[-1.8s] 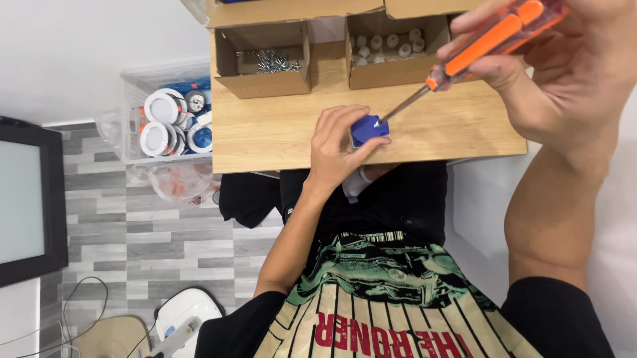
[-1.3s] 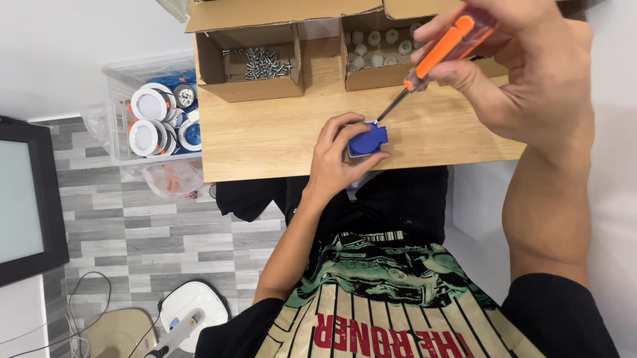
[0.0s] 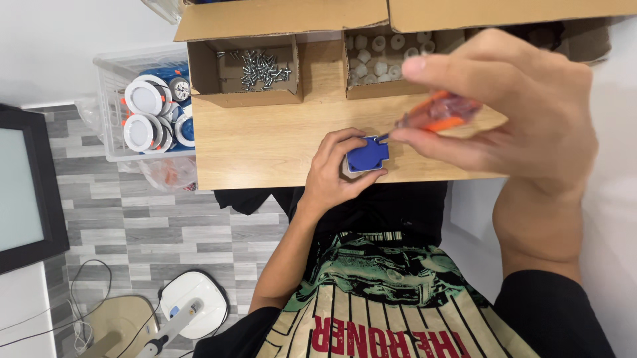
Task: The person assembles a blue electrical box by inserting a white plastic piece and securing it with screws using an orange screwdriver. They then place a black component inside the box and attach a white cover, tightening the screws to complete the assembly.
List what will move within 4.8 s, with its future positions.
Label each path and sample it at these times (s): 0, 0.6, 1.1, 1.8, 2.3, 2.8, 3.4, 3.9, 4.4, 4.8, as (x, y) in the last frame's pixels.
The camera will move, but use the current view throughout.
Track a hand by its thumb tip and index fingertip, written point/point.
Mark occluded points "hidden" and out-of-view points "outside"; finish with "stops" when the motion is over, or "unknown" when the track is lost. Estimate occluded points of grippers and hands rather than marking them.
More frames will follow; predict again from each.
orange screwdriver: (423, 117) (410, 124) (420, 139) (446, 163) (412, 124) (424, 135) (426, 147) (420, 141) (416, 132) (412, 145)
small silver screw: (377, 140) (368, 159) (368, 140) (374, 128) (371, 136) stops
right hand: (386, 130)/(413, 70) (377, 136)/(402, 70) (441, 148)/(405, 111) (450, 157)/(408, 140) (377, 144)/(408, 84) (396, 153)/(409, 102) (433, 162)/(412, 123) (434, 157)/(406, 109) (427, 148)/(402, 107) (432, 134)/(409, 128)

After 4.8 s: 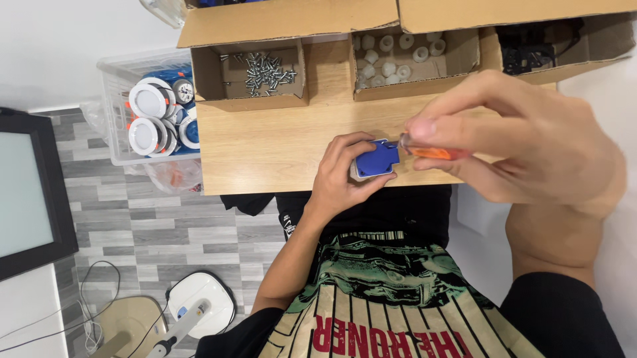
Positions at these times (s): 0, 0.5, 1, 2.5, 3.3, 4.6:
orange screwdriver: (426, 149) (417, 137) (441, 114) (379, 64) (432, 142) (451, 156)
small silver screw: hidden hidden hidden (263, 60) (308, 156) (325, 161)
left hand: (395, 177)/(372, 146) (398, 172)/(367, 148) (395, 173)/(367, 147) (383, 179)/(361, 141) (312, 160)/(311, 148) (327, 164)/(327, 157)
right hand: (446, 137)/(423, 132) (384, 152)/(430, 120) (449, 113)/(481, 98) (407, 64)/(451, 53) (481, 142)/(510, 126) (491, 164)/(540, 146)

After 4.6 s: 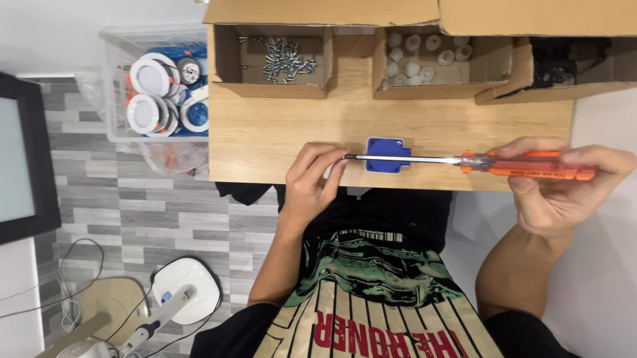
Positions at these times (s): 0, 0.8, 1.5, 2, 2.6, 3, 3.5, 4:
orange screwdriver: (476, 162) (543, 173) (508, 171) (497, 168) (492, 171) (487, 176) (484, 176) (483, 170)
small silver screw: (346, 156) (408, 165) stops
left hand: (347, 159)/(348, 152) (392, 178)/(397, 146) (384, 184)/(393, 152) stops
right hand: (518, 174)/(570, 159) outside/(618, 149) (527, 185)/(604, 153) (506, 184)/(559, 139) (502, 185)/(554, 140) (453, 201)/(526, 158) (462, 202)/(535, 165) (471, 191)/(544, 148)

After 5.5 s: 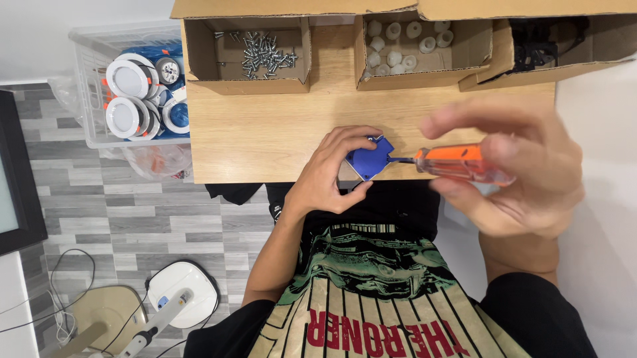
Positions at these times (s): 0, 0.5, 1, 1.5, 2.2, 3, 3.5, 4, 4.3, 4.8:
orange screwdriver: (450, 161) (448, 159) (447, 167) (456, 164) (446, 161) (450, 140) (455, 100) (424, 70) (331, 41) (321, 40)
small silver screw: (388, 159) (389, 159) (389, 159) (391, 159) (378, 161) (380, 152) (373, 141) (378, 136) stops
left hand: (372, 181)/(375, 148) (372, 180)/(375, 148) (373, 180)/(376, 147) (374, 181)/(375, 147) (375, 187)/(373, 149) (378, 187)/(367, 148) (385, 176)/(365, 141) (384, 172)/(366, 139) stops
right hand: (439, 181)/(494, 148) (410, 178)/(471, 147) (441, 184)/(474, 168) (402, 157)/(476, 132) (436, 187)/(478, 132) (433, 150)/(433, 128) (429, 100)/(454, 89) (440, 71)/(465, 43) (345, 55)/(374, 25) (328, 48)/(354, 24)

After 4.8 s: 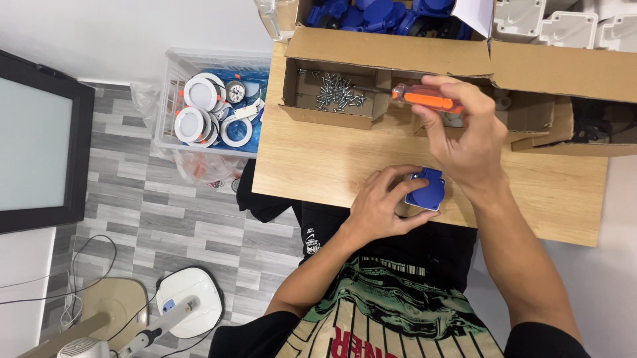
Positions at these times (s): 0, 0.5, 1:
orange screwdriver: (412, 95) (483, 117) (490, 156)
small silver screw: hidden (368, 94) (363, 128)
left hand: (434, 212)/(428, 182) (437, 224)/(424, 180) (357, 162)/(344, 145)
right hand: (415, 102)/(445, 87) (519, 129)/(580, 125) (539, 173)/(592, 168)

